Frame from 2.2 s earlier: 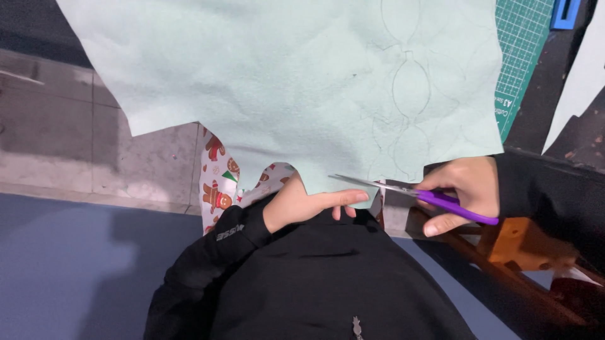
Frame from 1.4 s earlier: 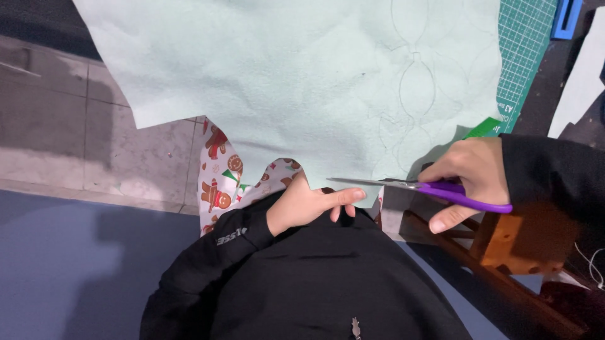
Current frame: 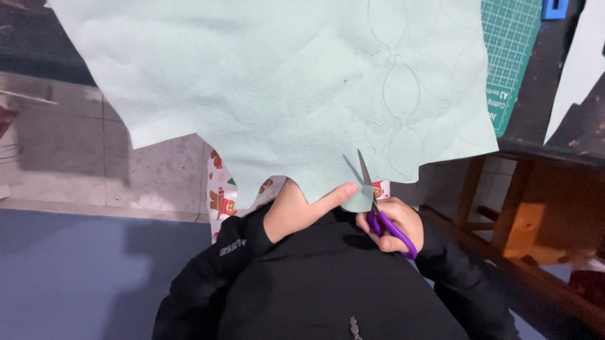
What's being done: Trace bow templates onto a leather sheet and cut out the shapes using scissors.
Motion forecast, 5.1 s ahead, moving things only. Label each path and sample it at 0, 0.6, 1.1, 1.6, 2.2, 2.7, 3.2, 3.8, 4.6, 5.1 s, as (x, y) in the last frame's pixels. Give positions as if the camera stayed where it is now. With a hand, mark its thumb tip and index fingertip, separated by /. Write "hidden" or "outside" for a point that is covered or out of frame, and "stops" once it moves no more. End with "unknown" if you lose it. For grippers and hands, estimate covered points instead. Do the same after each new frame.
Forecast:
purple-handled scissors: (377, 210) (371, 213) (370, 208) (375, 189) (379, 195) (381, 201) (394, 206) (427, 177) (427, 165) (420, 184)
large green leather sheet: (284, 80) (285, 78) (284, 73) (281, 71) (282, 74) (285, 78) (280, 82) (280, 91) (276, 92) (274, 91)
left hand: (352, 193)/(348, 174) (354, 190)/(350, 176) (359, 191)/(357, 190) (363, 200)/(361, 201) (365, 215)/(361, 210) (358, 229)/(354, 212) (337, 205)/(316, 236) (333, 214)/(331, 226) (329, 214)/(334, 217) (334, 215)/(334, 223)
right hand: (385, 248)/(373, 234) (364, 244)/(365, 236) (364, 237)/(359, 231) (365, 235)/(362, 227) (367, 235)/(365, 228) (370, 236)/(370, 229) (397, 243)/(377, 220) (456, 212)/(462, 199) (450, 201)/(464, 184) (447, 213)/(451, 209)

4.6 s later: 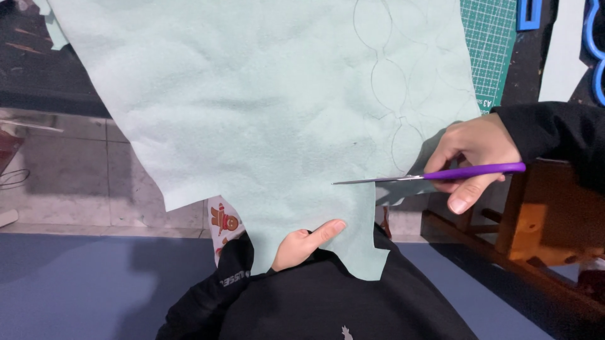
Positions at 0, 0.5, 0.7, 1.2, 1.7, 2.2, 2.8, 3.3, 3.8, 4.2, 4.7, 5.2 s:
purple-handled scissors: (427, 177) (422, 194) (417, 194) (412, 198) (415, 203) (391, 217) (390, 218) (394, 211) (394, 206) (392, 203) (383, 201) (387, 196)
large green leather sheet: (279, 109) (277, 108) (278, 109) (278, 114) (288, 112) (292, 111) (292, 108) (292, 108) (289, 108) (291, 107) (284, 105) (289, 101)
left hand: (335, 225)/(339, 228) (339, 226)/(340, 234) (343, 228)/(352, 223) (348, 234)/(348, 208) (354, 235)/(349, 206) (356, 235)/(348, 210) (341, 232)/(338, 209) (340, 231)/(337, 204) (330, 238)/(331, 204) (330, 252)/(337, 213) (308, 271)/(326, 228) (304, 222)/(310, 213)
right hand: (451, 212)/(465, 194) (449, 223)/(454, 218) (446, 221)/(444, 218) (437, 234)/(437, 223) (445, 237)/(438, 226) (396, 258)/(380, 241) (376, 251)/(361, 232) (386, 247)/(369, 226) (386, 244)/(371, 226) (379, 237)/(367, 220) (368, 228)/(360, 216) (374, 230)/(360, 201)

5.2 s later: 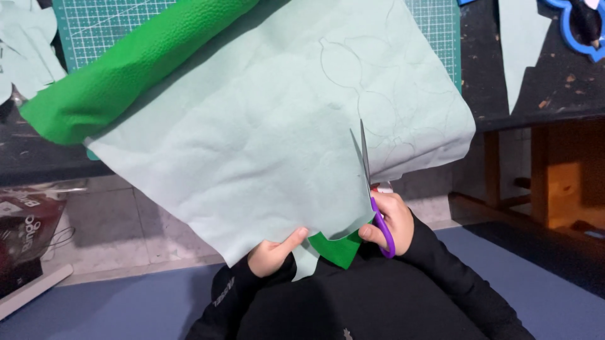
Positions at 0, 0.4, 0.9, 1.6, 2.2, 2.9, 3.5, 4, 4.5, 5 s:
purple-handled scissors: (372, 195) (370, 193) (371, 193) (376, 183) (379, 165) (377, 161) (368, 165) (366, 165) (364, 161) (358, 153)
large green leather sheet: (265, 123) (269, 127) (268, 129) (269, 130) (270, 131) (275, 134) (275, 131) (286, 113) (298, 109) (297, 106)
left hand: (302, 234)/(308, 224) (304, 243)/(309, 233) (303, 247)/(307, 237) (307, 257)/(309, 252) (306, 258)/(311, 251) (295, 272)/(305, 262) (270, 74)/(227, 3) (285, 61)/outside (307, 54)/outside (308, 50)/outside
right hand: (360, 232)/(350, 204) (357, 225)/(346, 202) (359, 223)/(353, 205) (371, 217)/(379, 207) (386, 204)/(395, 196) (379, 196)/(391, 192) (356, 201)/(378, 193) (341, 205)/(371, 185) (335, 197)/(362, 187) (323, 187)/(350, 178)

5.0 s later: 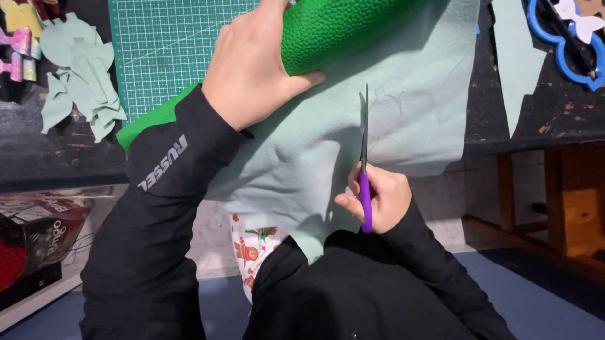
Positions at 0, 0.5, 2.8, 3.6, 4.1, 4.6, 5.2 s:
purple-handled scissors: (364, 166) (361, 162) (460, 190) (416, 245) (478, 266) (453, 227) (452, 227)
large green leather sheet: (307, 123) (307, 119) hidden (277, 128) (277, 132) (279, 137) (280, 138)
right hand: (331, 198)/(357, 190) (330, 195)/(350, 186) (420, 200)/(439, 206) (387, 262)/(410, 259) (508, 301)/(482, 286) (482, 265)/(476, 247) (475, 260)/(480, 247)

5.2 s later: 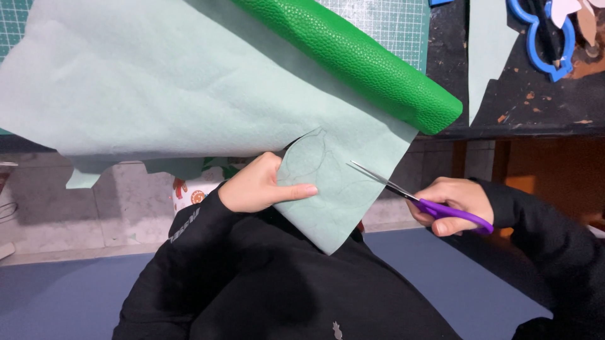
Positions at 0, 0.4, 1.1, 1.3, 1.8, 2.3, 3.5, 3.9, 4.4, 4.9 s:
purple-handled scissors: (418, 201) (424, 199) (420, 194) (409, 195) (400, 207) (395, 214) (366, 200) (363, 203) (365, 206) (386, 199)
left hand: (312, 194)/(319, 181) (312, 195)/(319, 179) (322, 191)/(322, 176) (324, 193)/(325, 175) (329, 197)/(330, 178) (338, 200)/(333, 194) (336, 176)/(334, 177) (338, 179)/(335, 178) (338, 176)/(335, 172) (337, 176)/(336, 171)
right hand: (438, 234)/(441, 222) (441, 236)/(449, 218) (445, 232)/(448, 208) (440, 235)/(438, 211) (420, 243)/(416, 226) (405, 245)/(404, 235) (367, 246)/(361, 231) (366, 248)/(343, 229) (361, 247)/(355, 231) (407, 239)/(404, 220)

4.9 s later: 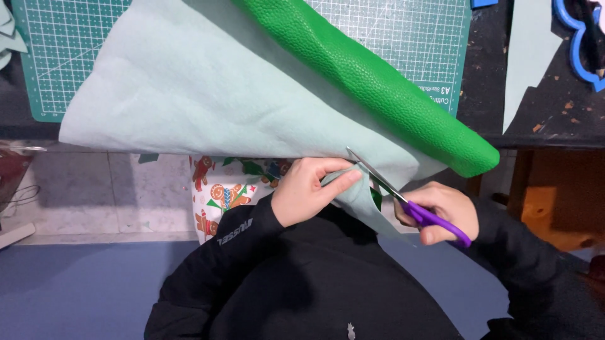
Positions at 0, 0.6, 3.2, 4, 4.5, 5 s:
purple-handled scissors: (405, 202) (403, 199) hidden (438, 144) (402, 144) (419, 136)
large green leather sheet: (269, 90) (273, 91) outside stops
leather piece with traced bows: hidden hidden outside (315, 24) (314, 31) (286, 46)
left hand: (356, 177)/(355, 171) (359, 178)/(358, 176) outside (322, 147)/(347, 155) (321, 159)/(331, 155) (267, 163)/(283, 152)
right hand: (426, 244)/(421, 224) (410, 244)/(423, 220) unknown

